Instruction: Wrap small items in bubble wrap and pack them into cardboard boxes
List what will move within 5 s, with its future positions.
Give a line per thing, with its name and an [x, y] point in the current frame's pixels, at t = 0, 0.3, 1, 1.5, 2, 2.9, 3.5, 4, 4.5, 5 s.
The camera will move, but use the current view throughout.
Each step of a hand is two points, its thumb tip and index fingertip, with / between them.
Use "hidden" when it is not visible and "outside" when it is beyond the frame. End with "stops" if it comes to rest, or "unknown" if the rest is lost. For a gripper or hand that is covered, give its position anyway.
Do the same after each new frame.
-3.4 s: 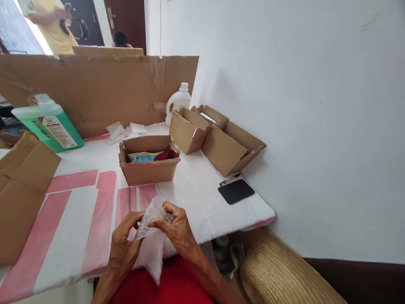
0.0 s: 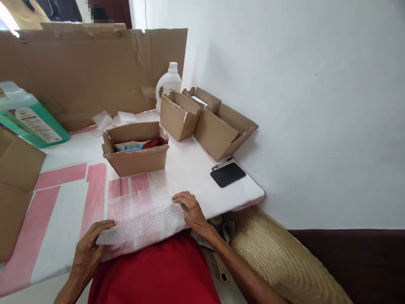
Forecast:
clear bubble wrap sheet: [142, 221] [140, 206] [138, 207] [139, 208] [137, 207] [154, 214] [150, 207] [148, 214] [151, 232] [150, 223]
left hand: [106, 239]/[113, 227] [110, 224]/[109, 228] [112, 220]/[105, 217] [126, 231]/[129, 215] [123, 226]/[131, 216] [145, 245]/[152, 225] [141, 229]/[141, 232] [140, 237]/[139, 230] [151, 205]/[147, 205] [147, 206]/[151, 205]
right hand: [176, 204]/[172, 206] [172, 200]/[173, 208] [171, 196]/[172, 199] [140, 229]/[144, 200] [145, 215]/[143, 210] [166, 232]/[155, 231] [163, 218]/[164, 225] [165, 226]/[161, 228] [176, 224]/[162, 222] [162, 189]/[159, 183]

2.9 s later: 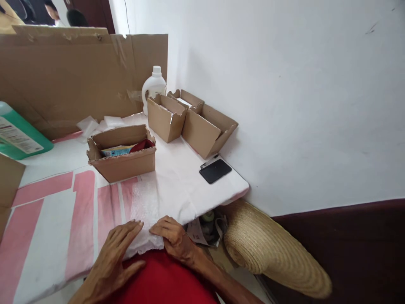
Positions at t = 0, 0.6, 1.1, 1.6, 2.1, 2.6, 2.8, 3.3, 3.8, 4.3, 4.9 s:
clear bubble wrap sheet: [146, 218] [142, 211] [140, 218] [144, 237] [142, 227] [143, 223] [143, 223] [148, 212] [141, 211] [140, 201] [138, 203]
left hand: [139, 251]/[144, 229] [134, 235]/[134, 238] [133, 243]/[132, 236] [143, 209]/[139, 209] [139, 210]/[143, 209] [147, 211]/[144, 203] [146, 208]/[146, 212] [149, 214]/[146, 218] [131, 225]/[124, 236] [142, 207]/[143, 192] [146, 225]/[146, 210]
right hand: [159, 234]/[148, 235] [156, 221]/[157, 228] [158, 228]/[154, 231] [168, 225]/[154, 225] [152, 191]/[149, 186] [159, 195]/[160, 197] [160, 193]/[159, 193] [162, 191]/[164, 195] [162, 179]/[163, 180] [163, 185]/[164, 187] [164, 183]/[165, 186]

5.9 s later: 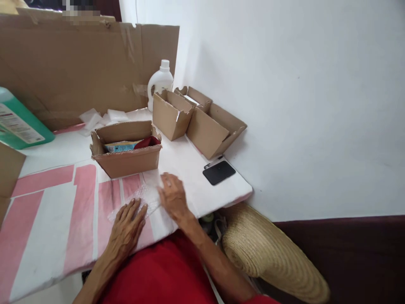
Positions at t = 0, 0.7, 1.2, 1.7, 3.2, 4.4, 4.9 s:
clear bubble wrap sheet: [142, 198] [138, 205] [144, 201] [149, 202] [158, 192] [162, 193] [131, 124]
left hand: [140, 220]/[146, 206] [121, 212]/[119, 204] [127, 214]/[119, 220] [128, 210]/[125, 225] [151, 193]/[146, 181] [156, 199]/[159, 202] [120, 167]/[119, 154]
right hand: [157, 190]/[156, 179] [153, 205]/[158, 182] [139, 233]/[136, 226] [154, 222]/[148, 221] [168, 195]/[170, 188] [169, 201]/[165, 198] [146, 128]/[141, 130]

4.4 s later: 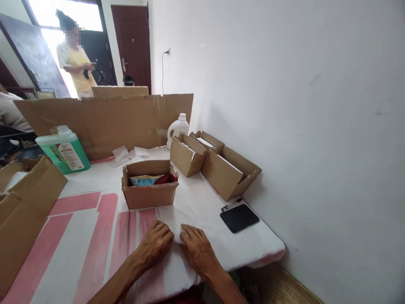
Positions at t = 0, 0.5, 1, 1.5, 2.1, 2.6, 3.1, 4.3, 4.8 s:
clear bubble wrap sheet: [176, 232] [158, 164] [139, 182] [141, 173] [154, 186] [137, 192] [62, 181] [59, 177] [59, 177]
cardboard box of snack packets: [149, 186] [149, 181] [148, 178] [148, 175] [161, 188] [147, 191] [65, 183] stops
cardboard box of purple-edged tissue packs: [187, 155] [187, 155] [187, 155] [187, 155] [187, 155] [187, 155] [187, 155] [187, 153] [176, 170]
left hand: [170, 239]/[173, 242] [143, 199]/[145, 187] [140, 201]/[145, 192] [117, 193]/[113, 182] [137, 213]/[132, 197] [139, 227]/[116, 210] [85, 203]/[53, 206] unknown
right hand: [183, 244]/[179, 239] [169, 169]/[165, 170] [142, 183]/[142, 184] [166, 163]/[164, 165] [183, 196]/[187, 186] [169, 192]/[170, 184] [89, 155]/[81, 161] [185, 152]/[187, 147] [187, 173]/[183, 179]

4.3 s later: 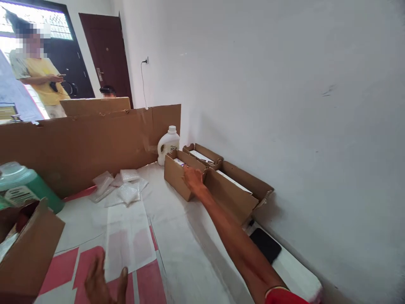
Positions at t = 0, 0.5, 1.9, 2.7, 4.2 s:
cardboard box of purple-edged tissue packs: [184, 175] [176, 206] [144, 235] stops
clear bubble wrap sheet: [128, 193] [128, 193] outside outside outside
right hand: [181, 176]/[182, 169] [191, 210]/[188, 219] outside/[150, 297] outside outside

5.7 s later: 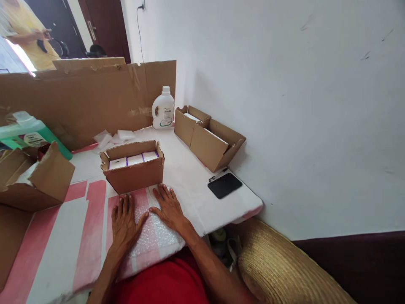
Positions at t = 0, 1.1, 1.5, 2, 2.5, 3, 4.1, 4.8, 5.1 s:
clear bubble wrap sheet: [147, 228] [150, 213] [151, 209] [149, 216] [145, 209] [153, 219] [163, 234] [158, 216] [158, 215]
left hand: [145, 212]/[130, 197] [146, 213]/[136, 193] [145, 216]/[136, 194] [147, 224]/[137, 214] unknown
right hand: [149, 208]/[153, 190] [156, 212]/[157, 187] [157, 212]/[158, 187] [158, 214]/[157, 196] [157, 212]/[156, 191] [172, 222]/[167, 194] [196, 244]/[178, 221] [182, 209]/[183, 213] [181, 206]/[182, 210]

